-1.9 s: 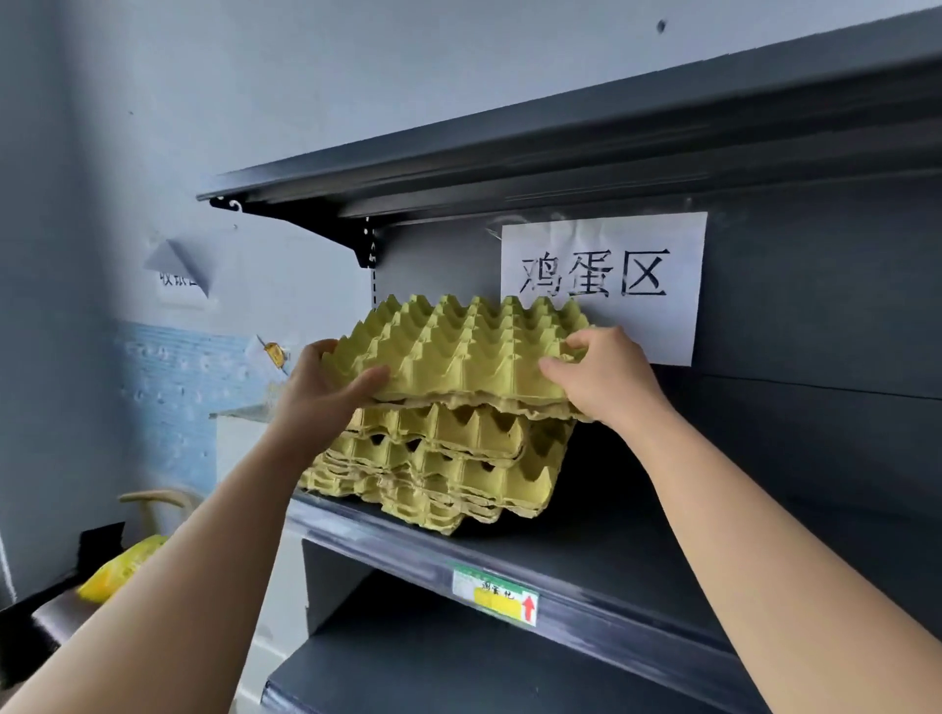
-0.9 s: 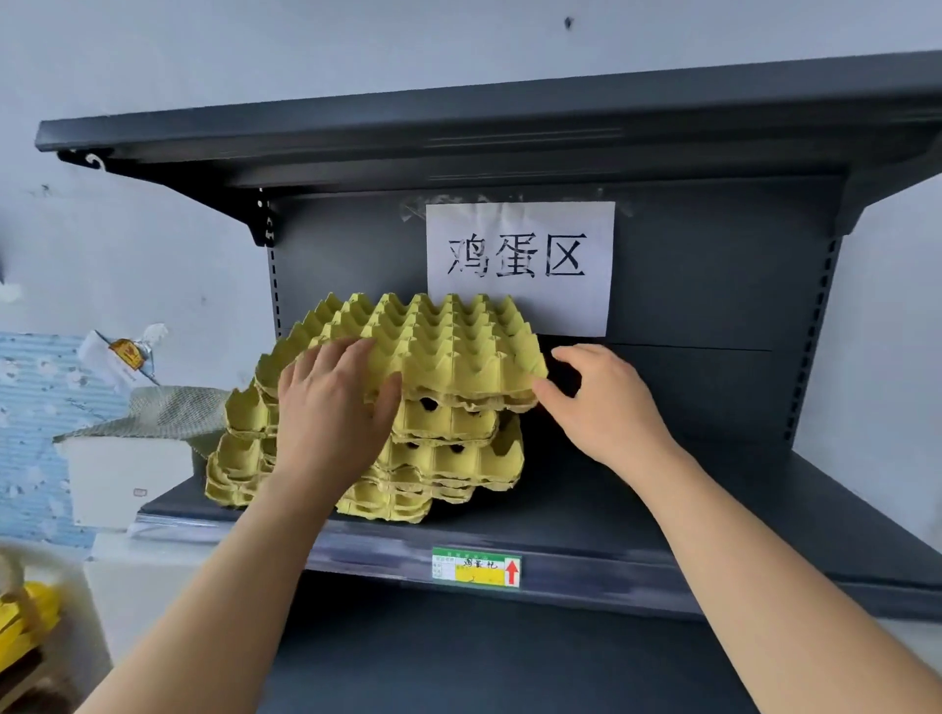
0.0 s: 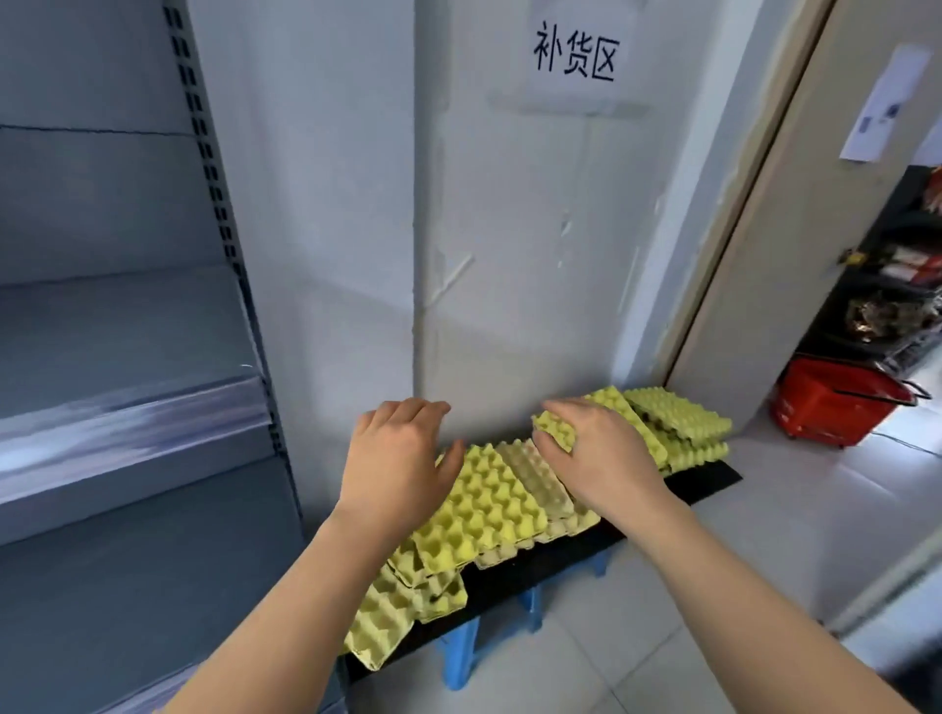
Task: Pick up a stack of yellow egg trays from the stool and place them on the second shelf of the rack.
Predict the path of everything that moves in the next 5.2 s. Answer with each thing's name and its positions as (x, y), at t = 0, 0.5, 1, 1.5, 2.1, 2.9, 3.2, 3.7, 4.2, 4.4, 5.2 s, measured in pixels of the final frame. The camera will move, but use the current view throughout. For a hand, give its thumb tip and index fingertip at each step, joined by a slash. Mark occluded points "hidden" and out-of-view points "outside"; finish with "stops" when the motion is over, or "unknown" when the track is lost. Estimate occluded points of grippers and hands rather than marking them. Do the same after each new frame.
yellow egg tray stack: (615, 420) (615, 420) (615, 420) (603, 422) (600, 427) (610, 403) (613, 392) (616, 351) (586, 283) (555, 249) outside
left hand: (461, 445)/(441, 423) (581, 420)/(570, 405) (603, 433)/(588, 418) (602, 471)/(565, 458) (597, 476)/(558, 453) (609, 438)/(567, 417) (614, 423)/(570, 404) (621, 388)/(571, 374) (582, 345)/(559, 317) (547, 331)/(518, 286) unknown
right hand: (535, 431)/(543, 410) (646, 415)/(650, 408) (664, 415)/(666, 404) (641, 442)/(645, 418) (634, 458)/(642, 431) (642, 421)/(644, 404) (644, 409)/(645, 394) (652, 365)/(643, 345) (625, 306)/(605, 267) (599, 285)/(573, 233) outside

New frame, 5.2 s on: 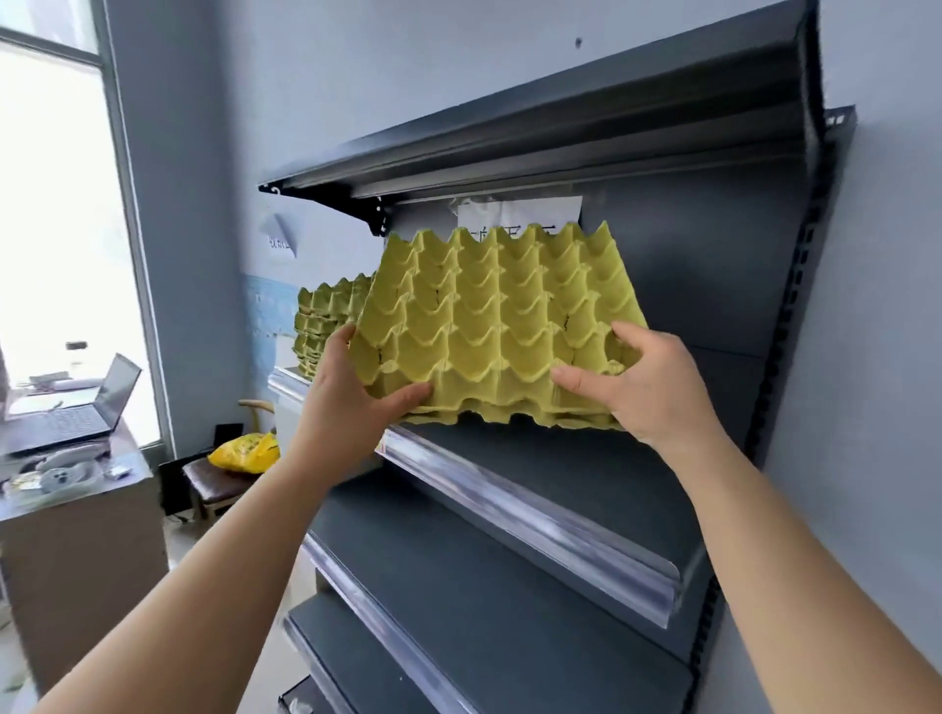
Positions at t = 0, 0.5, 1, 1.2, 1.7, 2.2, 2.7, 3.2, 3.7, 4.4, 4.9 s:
yellow egg tray stack: (497, 324) (421, 264) (414, 262) (413, 277) (422, 284) (424, 283) (408, 275) stops
left hand: (432, 386)/(358, 320) (337, 294)/(299, 263) (312, 287)/(295, 252) (305, 277)/(298, 252) (311, 289)/(307, 264) (308, 289)/(298, 258) (351, 398)/(374, 390) outside outside outside outside
right hand: (549, 369)/(611, 314) (409, 272)/(466, 241) (361, 260)/(416, 238) (368, 271)/(415, 250) (362, 279)/(411, 262) (351, 278)/(388, 264) (377, 405)/(415, 388) outside outside outside outside

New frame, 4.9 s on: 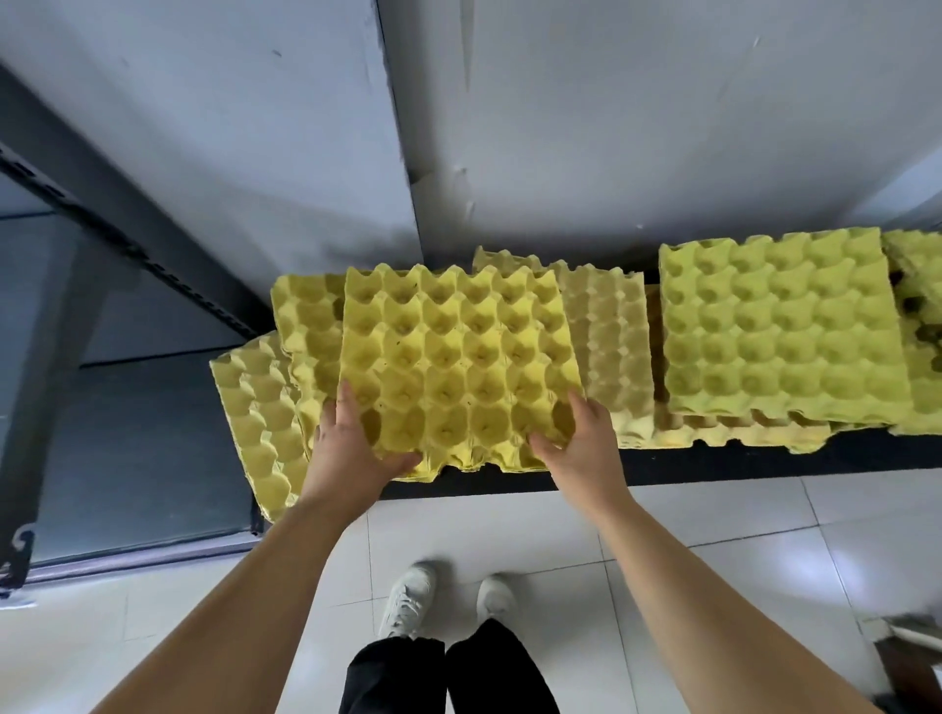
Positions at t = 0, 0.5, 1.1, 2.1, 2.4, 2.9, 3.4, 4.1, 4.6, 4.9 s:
bright yellow egg tray stack: (459, 368) (469, 290) outside hidden hidden hidden hidden hidden hidden hidden
yellow egg tray stack: (780, 327) (780, 327) (780, 327) (780, 327) (780, 327) (780, 327) (780, 327) (780, 327) (805, 313) (764, 320)
left hand: (419, 456)/(342, 371) (426, 444)/(294, 326) unknown
right hand: (527, 430)/(567, 387) (614, 383)/(655, 318) unknown

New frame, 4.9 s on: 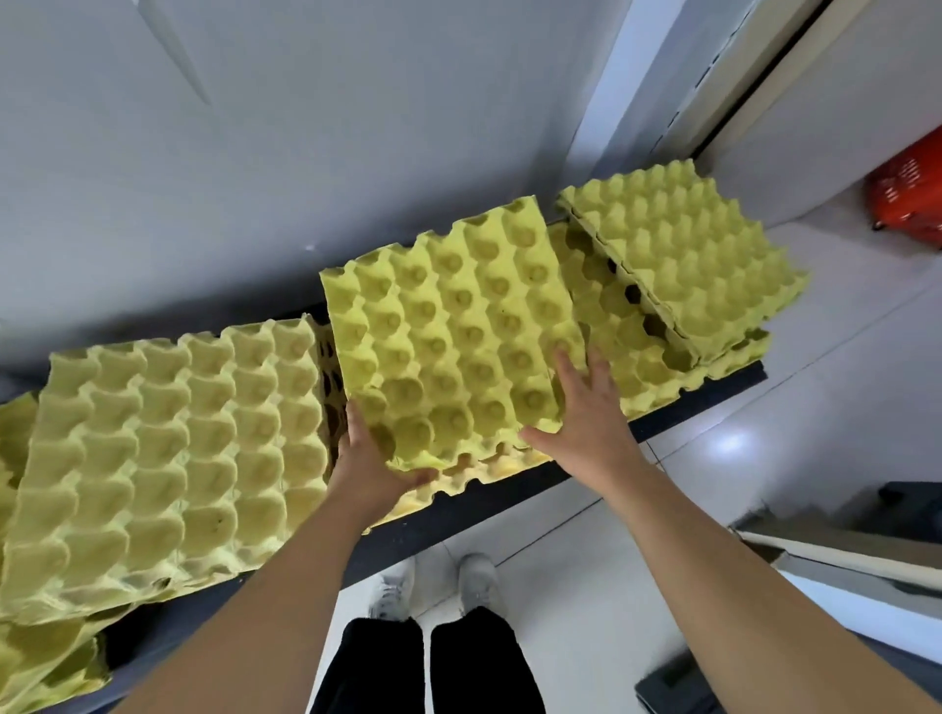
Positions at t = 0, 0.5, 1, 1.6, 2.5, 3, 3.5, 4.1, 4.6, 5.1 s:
yellow egg tray stack: (453, 339) (447, 312) (229, 140) hidden hidden hidden hidden hidden hidden hidden
left hand: (436, 471)/(347, 393) (433, 439)/(316, 381) unknown
right hand: (520, 426)/(560, 340) (529, 401)/(569, 309) (283, 382)/outside unknown

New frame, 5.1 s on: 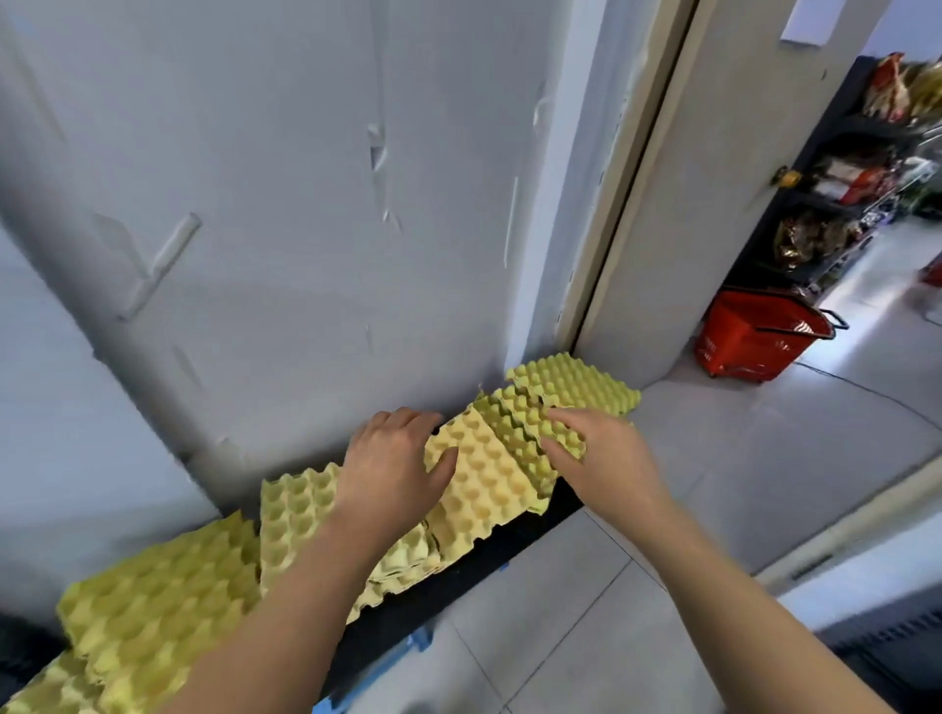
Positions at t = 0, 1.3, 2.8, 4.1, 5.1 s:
yellow egg tray stack: (577, 386) (583, 374) (566, 299) hidden hidden
left hand: (451, 454)/(435, 432) (602, 398)/(568, 383) (589, 325)/(525, 307) unknown
right hand: (542, 435)/(543, 409) (627, 375)/(625, 367) (605, 302)/(596, 289) outside unknown

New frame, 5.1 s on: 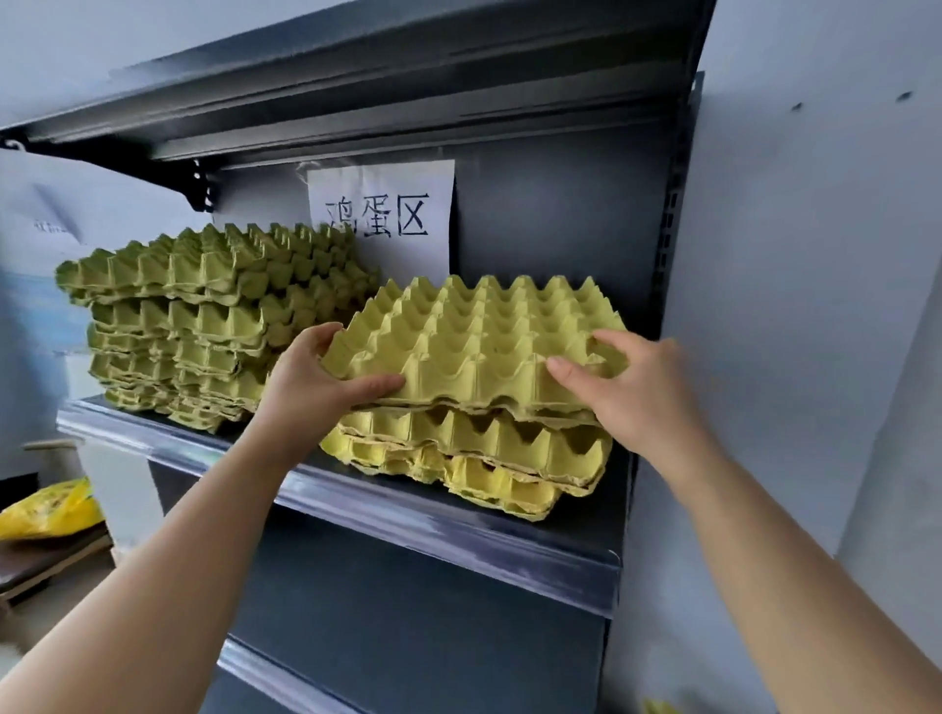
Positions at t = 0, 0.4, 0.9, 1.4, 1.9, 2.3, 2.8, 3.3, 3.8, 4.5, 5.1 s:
yellow egg tray stack: (474, 346) (439, 356) (442, 363) (465, 386) hidden hidden hidden hidden hidden hidden hidden
left hand: (406, 385)/(349, 319) (373, 383)/(340, 334) (382, 371)/(364, 326) (732, 642)/(726, 584) outside outside outside outside outside outside outside
right hand: (548, 358)/(590, 324) (502, 382)/(552, 342) (512, 396)/(553, 353) (866, 675)/(888, 630) outside outside outside outside outside outside outside

